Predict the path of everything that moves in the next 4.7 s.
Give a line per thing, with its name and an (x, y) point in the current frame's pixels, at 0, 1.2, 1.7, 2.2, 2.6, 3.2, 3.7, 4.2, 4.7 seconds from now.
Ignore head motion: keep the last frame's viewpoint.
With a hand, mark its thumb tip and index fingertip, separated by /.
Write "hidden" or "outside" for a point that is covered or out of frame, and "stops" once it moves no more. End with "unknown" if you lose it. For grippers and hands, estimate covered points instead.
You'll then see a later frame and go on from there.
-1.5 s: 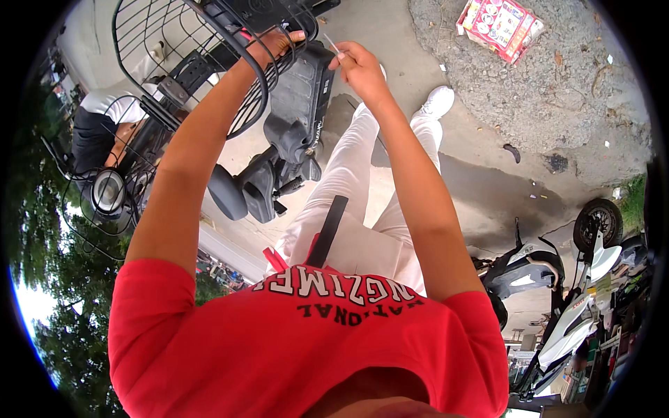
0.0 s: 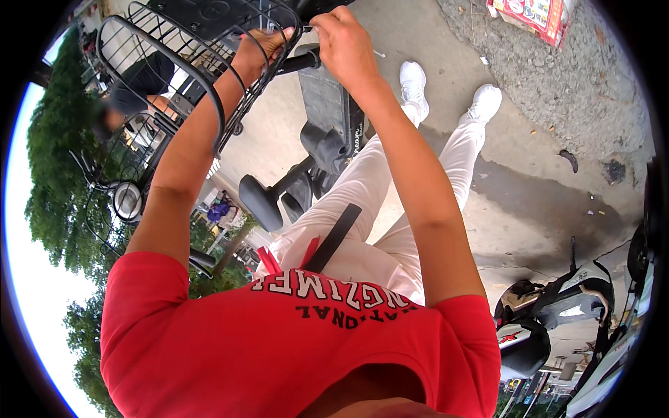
thin white zip tie: (307, 27) (371, 47) (368, 1) outside outside (388, 38) (354, 31) (316, 28) hidden
left hand: (296, 29)/(279, 49) (340, 26)/(327, 38) (352, 20)/(339, 28) (351, 23)/(340, 29) (350, 22)/(338, 28) (334, 22)/(323, 28) (325, 28)/(316, 41) (300, 27)/(282, 47) (297, 31)/(281, 48)
right hand: (322, 29)/(316, 26) (353, 19)/(345, 11) (375, 15)/(372, 11) outside outside (380, 32)/(389, 35) (365, 39)/(363, 34) (327, 35)/(325, 28) (320, 30)/(319, 25)

